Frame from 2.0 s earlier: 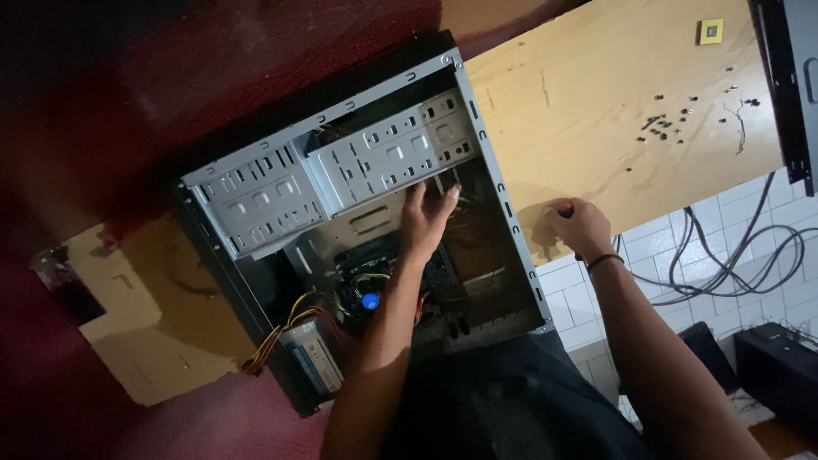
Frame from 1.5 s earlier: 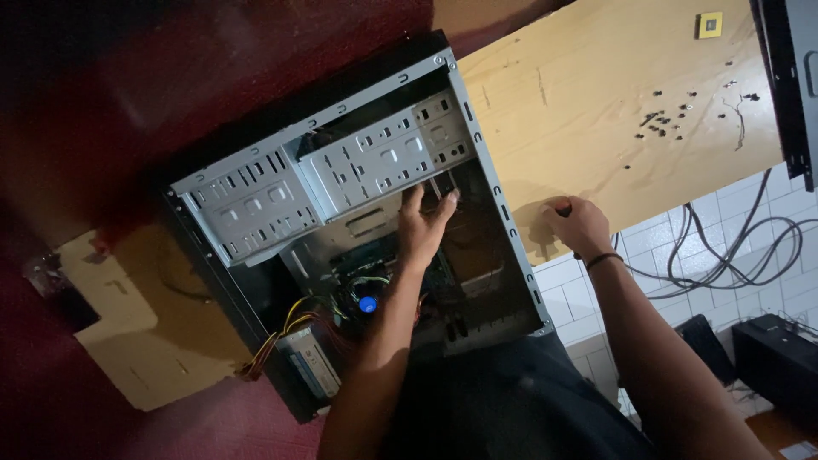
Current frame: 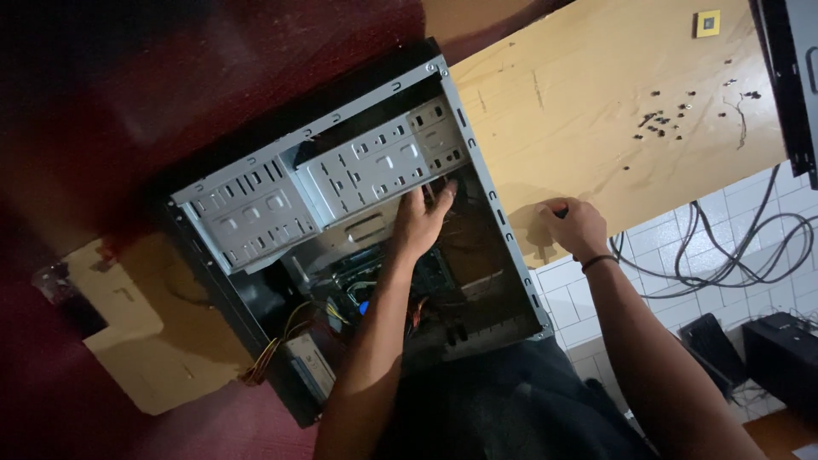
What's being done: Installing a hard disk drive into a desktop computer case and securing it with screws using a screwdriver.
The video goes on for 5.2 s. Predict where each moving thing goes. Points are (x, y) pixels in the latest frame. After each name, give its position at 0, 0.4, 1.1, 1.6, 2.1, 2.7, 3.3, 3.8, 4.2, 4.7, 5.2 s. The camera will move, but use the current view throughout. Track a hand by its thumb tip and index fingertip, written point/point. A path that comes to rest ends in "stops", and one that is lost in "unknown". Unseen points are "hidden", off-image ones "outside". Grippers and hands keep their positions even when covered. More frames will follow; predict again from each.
hard disk drive: (429, 192) (428, 192) (429, 195) (430, 191) (421, 197) (436, 210) (437, 229) (419, 220) (409, 205) stops
left hand: (450, 189)/(419, 162) (443, 182)/(419, 164) (442, 183)/(419, 164) (442, 184)/(431, 178) (442, 188)/(417, 176) (455, 220)/(435, 201) (459, 263)/(418, 236) (449, 236)/(414, 211) (429, 210)/(405, 202) (433, 199)/(405, 192) (438, 201)/(403, 171)

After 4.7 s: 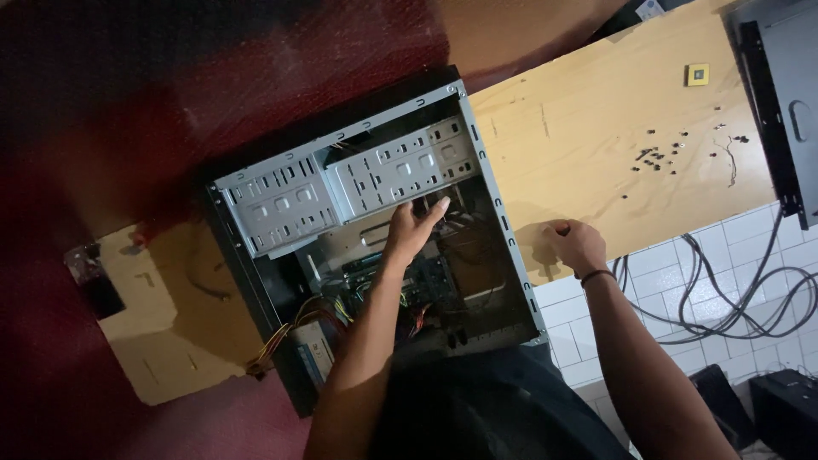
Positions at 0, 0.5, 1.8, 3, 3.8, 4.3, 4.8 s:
left hand: (445, 201)/(419, 197) (450, 197)/(420, 174) (446, 231)/(426, 196) (453, 217)/(435, 198) (447, 219)/(436, 206) (451, 216)/(440, 203) (448, 213)/(444, 215)

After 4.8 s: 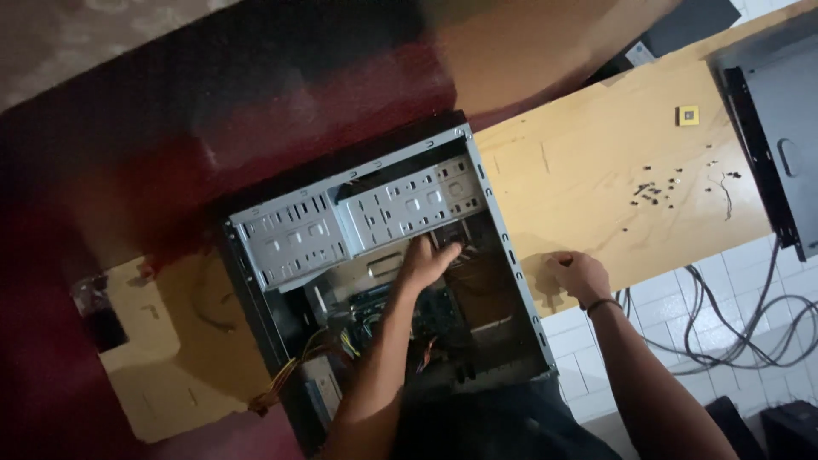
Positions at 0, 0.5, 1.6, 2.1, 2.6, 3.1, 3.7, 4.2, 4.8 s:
left hand: (454, 249)/(450, 251) (453, 249)/(437, 241) (449, 247)/(435, 231) (455, 239)/(432, 221) (452, 233)/(423, 212) (452, 238)/(431, 219) (452, 242)/(428, 222) (453, 243)/(428, 223) (451, 242)/(424, 229)

